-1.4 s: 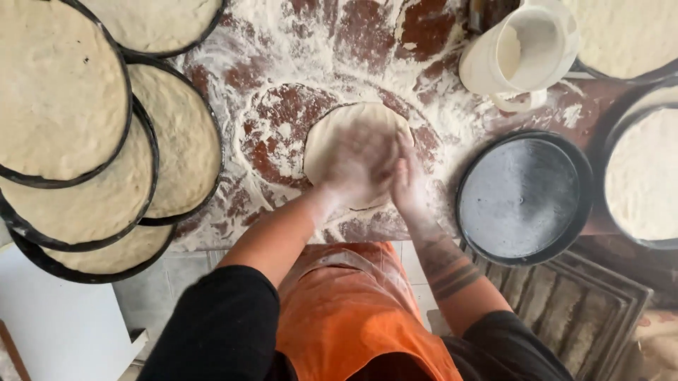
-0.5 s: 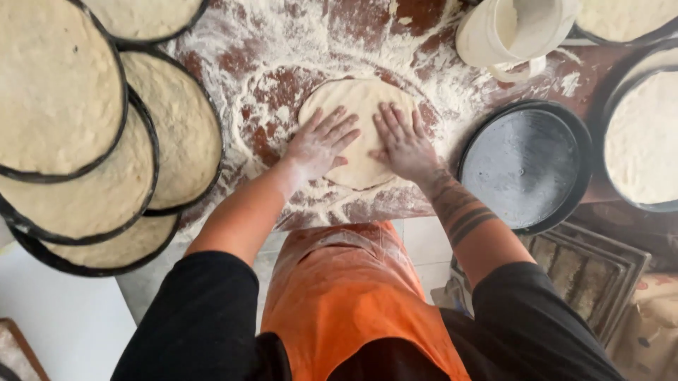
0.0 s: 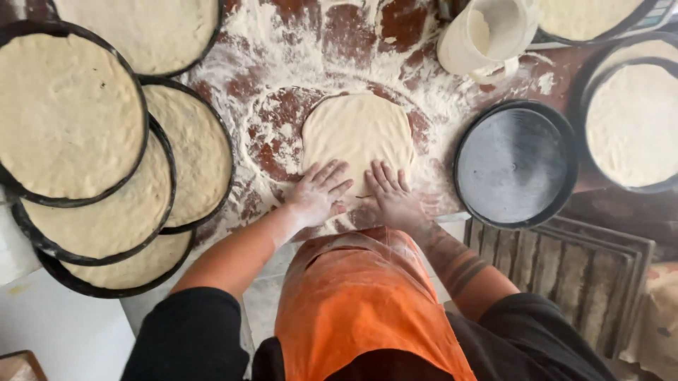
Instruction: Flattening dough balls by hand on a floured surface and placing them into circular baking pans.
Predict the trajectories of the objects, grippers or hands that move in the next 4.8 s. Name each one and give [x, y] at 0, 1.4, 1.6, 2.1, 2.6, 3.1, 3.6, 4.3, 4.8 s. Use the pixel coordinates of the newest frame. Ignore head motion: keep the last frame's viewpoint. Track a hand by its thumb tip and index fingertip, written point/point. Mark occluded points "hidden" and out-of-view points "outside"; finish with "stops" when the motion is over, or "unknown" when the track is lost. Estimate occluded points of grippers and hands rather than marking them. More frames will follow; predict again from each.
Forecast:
flattened dough round: [357, 144] [357, 142] [356, 140] [363, 148] [367, 146] [421, 148] [387, 148] [397, 159] [510, 184]
left hand: [344, 208]/[349, 180] [373, 196]/[371, 169] [368, 206]/[370, 177] [357, 185]/[346, 158] [346, 157]/[326, 158] [452, 200]/[438, 197] [334, 126]/[364, 119] [404, 165]/[403, 150] [572, 163]/[554, 162]
right hand: [363, 204]/[369, 170] [375, 177]/[370, 143] [383, 202]/[373, 164] [355, 147]/[359, 111] [388, 116]/[400, 109] [405, 148]/[399, 145] [402, 147]/[399, 131] [463, 189]/[431, 165] [586, 166]/[516, 154]

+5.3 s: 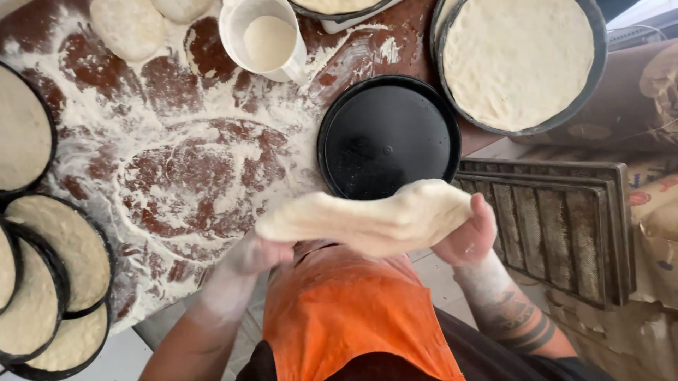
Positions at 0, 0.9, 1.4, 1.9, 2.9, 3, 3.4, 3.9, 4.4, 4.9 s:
flattened dough round: [369, 219] [395, 144] [395, 144] [391, 142] [389, 142] stops
left hand: [313, 210]/[309, 198] [372, 143]/[374, 126] [393, 113]/[390, 113] [387, 139]/[388, 107] [389, 209]/[394, 204] [393, 209]/[400, 201] [377, 225]/[387, 204] [322, 197]/[331, 181] [351, 179]/[347, 153] [352, 182]/[351, 154]
right hand: [481, 193]/[425, 184] [432, 152]/[435, 141] [400, 122]/[407, 110] [391, 137]/[413, 107] [428, 193]/[433, 189] [424, 191]/[428, 185] [408, 222]/[402, 200] [345, 225]/[347, 190] [354, 189]/[360, 157] [345, 184]/[355, 150]

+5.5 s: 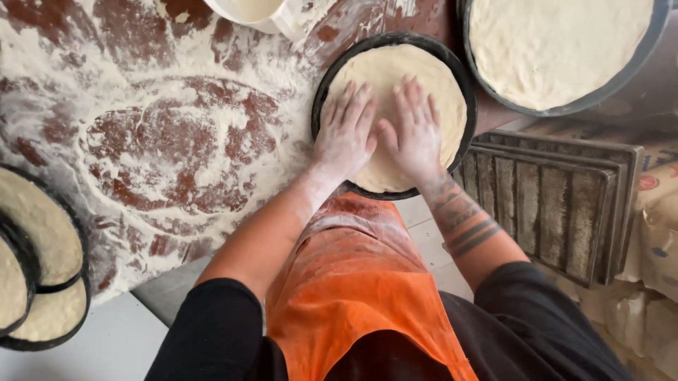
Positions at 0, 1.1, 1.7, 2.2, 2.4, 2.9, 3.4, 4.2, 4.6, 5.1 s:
flattened dough round: [394, 117] [395, 123] [400, 118] [398, 116] [397, 122] [397, 137] [431, 156] [498, 27] [474, 35] [474, 35]
round black baking pan: [394, 115] [394, 115] [394, 115] [394, 115] [398, 120] [397, 135] [432, 157] [505, 25] [476, 35] [476, 35]
round silver baking pan: hidden hidden hidden hidden hidden hidden [333, 151] [388, 140] [374, 156] [234, 173]
left hand: [372, 133]/[375, 100] [388, 126]/[374, 82] [459, 200]/[480, 150] [416, 216]/[435, 180] [379, 196]/[376, 157] [267, 202]/[253, 180] [214, 250]/[214, 234] [328, 170]/[317, 176] [309, 184]/[308, 192] [182, 235]/[189, 244]
right hand: [378, 125]/[392, 91] [421, 112]/[438, 75] [526, 210]/[504, 185] [465, 183]/[462, 185] [438, 179]/[446, 195] [451, 195]/[449, 201] [502, 212]/[503, 214] [503, 114]/[500, 125] [496, 142]/[476, 164] [307, 185]/[311, 171]

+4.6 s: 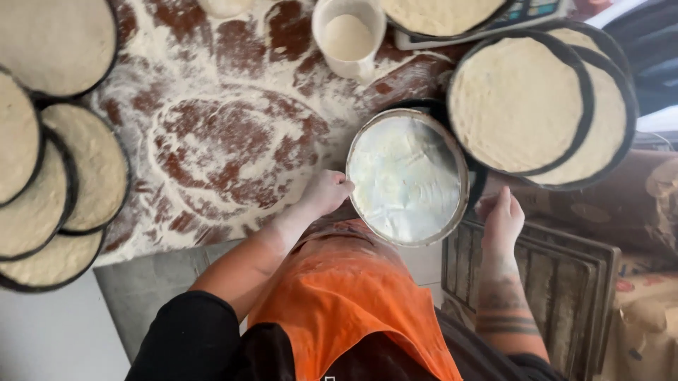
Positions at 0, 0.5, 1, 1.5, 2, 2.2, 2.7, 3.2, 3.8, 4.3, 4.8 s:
round silver baking pan: [407, 177] [282, 165] [140, 71] [25, 159] stops
left hand: [348, 186]/[343, 194] [225, 203]/[227, 213] [157, 235]/[167, 242] [165, 235]/[179, 237] [170, 249]/[182, 252] [176, 253]/[186, 255] [156, 218]/[138, 208] [173, 143]/[158, 124] [204, 139]/[211, 114] [198, 160]/[196, 129] [157, 232]/[163, 207]
right hand: [506, 188]/[487, 204] [343, 189]/[348, 181] [193, 133]/[203, 128] [53, 183]/[74, 164] [217, 14]/[221, 7] outside [290, 190]/[304, 161] [240, 115]/[236, 93] [220, 141]/[214, 124] [236, 186]/[243, 154] [231, 181]/[231, 149]

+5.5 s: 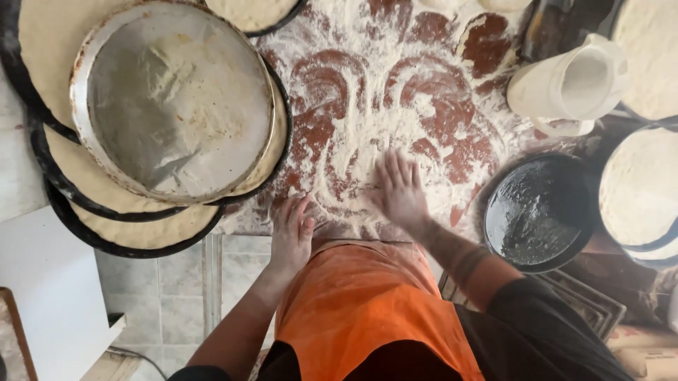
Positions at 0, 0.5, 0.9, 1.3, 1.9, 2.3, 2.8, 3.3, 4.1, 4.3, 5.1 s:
pale dough ball: [443, 4] [443, 4] outside [404, 63] [373, 158] [364, 152] [372, 146] [380, 153] [420, 170] [422, 169] [427, 167]
left hand: [312, 218]/[310, 194] [312, 224]/[316, 209] [286, 309]/[298, 294] [251, 296]/[260, 280] [243, 285]/[255, 275] [239, 285]/[251, 276] [251, 269]/[259, 261] [350, 170]/[350, 159] [299, 230]/[297, 223] [287, 238]/[286, 229] [344, 214]/[340, 203]
right hand: [363, 190]/[376, 154] outside outside [416, 61]/[418, 32] [359, 160]/[382, 125] [323, 155]/[340, 116] [376, 141]/[395, 108] [386, 141]/[409, 137] [411, 199]/[414, 183] [409, 149]/[440, 131] [392, 180]/[414, 149]

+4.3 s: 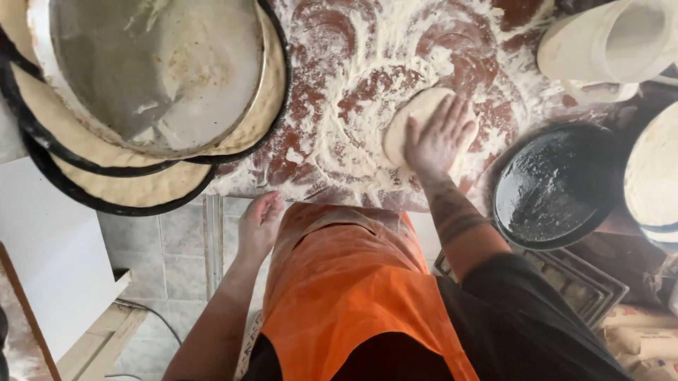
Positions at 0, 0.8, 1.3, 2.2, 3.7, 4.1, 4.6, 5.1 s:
pale dough ball: [429, 132] [428, 130] [434, 131] [384, 122] [387, 126] [390, 128] [396, 123] [395, 123]
left hand: [279, 202]/[278, 193] [341, 179]/[338, 167] [422, 107]/[420, 86] [377, 124]/[377, 96] [385, 138]/[399, 104] [386, 147]/[400, 110] [413, 174]/[428, 144] [428, 123]/[437, 95]
right hand: [417, 111]/[452, 91] [395, 145]/[422, 111] [442, 103]/[437, 86] [409, 115]/[411, 90] [380, 137]/[400, 100] [382, 138]/[406, 100] [447, 168]/[460, 139] [405, 121]/[420, 81]

